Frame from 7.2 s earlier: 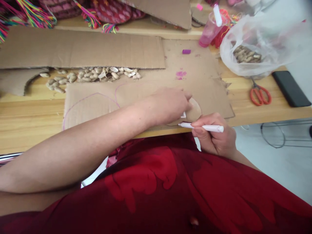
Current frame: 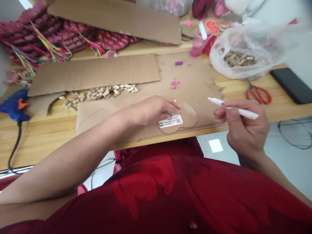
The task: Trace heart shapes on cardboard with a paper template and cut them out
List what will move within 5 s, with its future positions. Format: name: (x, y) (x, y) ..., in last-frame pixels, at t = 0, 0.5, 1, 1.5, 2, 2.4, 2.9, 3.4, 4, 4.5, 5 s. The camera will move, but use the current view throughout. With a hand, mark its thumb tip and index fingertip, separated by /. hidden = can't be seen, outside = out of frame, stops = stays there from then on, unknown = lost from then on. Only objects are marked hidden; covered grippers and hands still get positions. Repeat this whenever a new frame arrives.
white marker pen: (234, 109) (230, 105) (225, 104) (237, 105) (237, 108) (240, 109) (246, 107) (242, 102) (232, 101) (240, 97) (235, 83)
cardboard heart template with white label: (177, 118) (179, 115) (179, 115) (192, 123) (203, 120) (207, 113) (208, 106) (209, 103) (206, 98) stops
right hand: (227, 109)/(223, 105) (224, 108)/(217, 106) (215, 111)/(212, 107) (227, 111)/(225, 107) (226, 115)/(224, 109) (228, 117)/(227, 110) (230, 116)/(232, 108) (224, 113)/(228, 104) (214, 112)/(220, 103) (221, 109)/(227, 98) (221, 94)/(223, 85)

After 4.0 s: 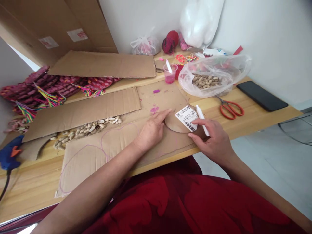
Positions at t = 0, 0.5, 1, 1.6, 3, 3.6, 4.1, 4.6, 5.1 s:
white marker pen: (202, 121) (208, 117) (203, 104) (205, 107) (202, 106) stops
left hand: (161, 124)/(172, 111) (165, 125)/(171, 112) (174, 131)/(173, 112) (175, 135)/(175, 113) (167, 128)/(175, 106) (167, 123)/(174, 109) (182, 137)/(176, 110) (184, 131)/(176, 108) (175, 133)/(174, 106)
right hand: (192, 132)/(193, 124) (197, 129)/(199, 119) (194, 115)/(193, 107) (198, 114)/(196, 108) (194, 115)/(192, 109) (195, 115)/(193, 110) (195, 115)/(193, 111) (200, 115)/(195, 110) (194, 115)/(193, 110)

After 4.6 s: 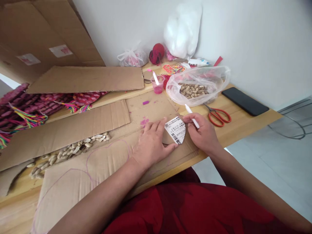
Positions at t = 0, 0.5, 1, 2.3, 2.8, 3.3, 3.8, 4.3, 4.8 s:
white marker pen: (192, 116) (190, 116) (190, 117) (188, 121) (189, 117) (183, 106) (176, 104) (177, 104) (185, 117)
left hand: (176, 143)/(166, 119) (167, 145)/(164, 117) (155, 137)/(158, 115) (173, 146)/(168, 130) (172, 143)/(168, 127) (167, 140)/(167, 129) (166, 142)/(167, 131) (173, 146)/(168, 131) (173, 143)/(168, 129)
right hand: (190, 125)/(184, 120) (184, 125)/(182, 121) (184, 127)/(182, 121) (186, 129)/(181, 126) (187, 124)/(181, 122) (181, 116)/(177, 115) (179, 114)/(177, 116) (176, 116)/(177, 116) (184, 128)/(179, 127)

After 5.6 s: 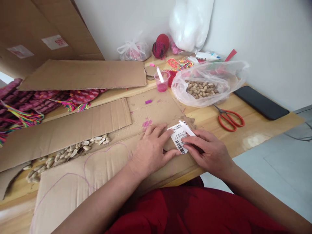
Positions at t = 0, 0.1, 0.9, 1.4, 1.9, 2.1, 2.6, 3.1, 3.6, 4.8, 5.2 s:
white marker pen: (189, 131) (188, 131) (184, 135) (182, 135) (182, 135) (182, 134) (181, 134) (181, 136) (179, 137) (181, 136) (182, 135)
left hand: (178, 151)/(173, 131) (173, 152)/(171, 126) (156, 142)/(163, 127) (156, 140)/(163, 129) (154, 139)/(160, 118) (155, 139)/(161, 121) (155, 139)/(161, 123) (155, 137)/(162, 129) stops
right hand: (188, 143)/(183, 141) (187, 143)/(184, 142) (181, 154)/(177, 140) (181, 151)/(177, 139) (181, 151)/(177, 140) (181, 151)/(177, 140) (180, 151)/(177, 140) (180, 152)/(175, 140) (178, 153)/(174, 141) (180, 151)/(176, 141) (181, 151)/(177, 140)

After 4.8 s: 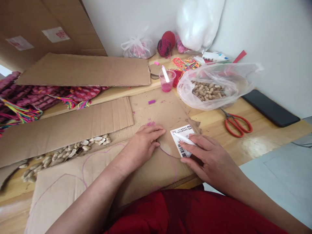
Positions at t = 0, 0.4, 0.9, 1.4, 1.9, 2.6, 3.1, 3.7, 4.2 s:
white marker pen: (186, 140) (186, 140) (186, 140) (186, 139) (187, 140) (196, 140) (203, 138) (230, 135) (214, 125)
left hand: (157, 140)/(166, 132) (158, 141)/(166, 133) (157, 141)/(166, 133) (155, 137)/(165, 130) (154, 148)/(170, 149) (182, 158)/(176, 151) (178, 153)/(181, 145) (174, 149)/(183, 141) (179, 154)/(184, 141)
right hand: (185, 156)/(180, 145) (185, 156)/(181, 144) (184, 156)/(180, 144) (183, 156)/(181, 145) (182, 156)/(180, 145) (195, 154)/(184, 145) (200, 147)/(192, 140) (231, 132)/(216, 132) (212, 125)/(203, 120)

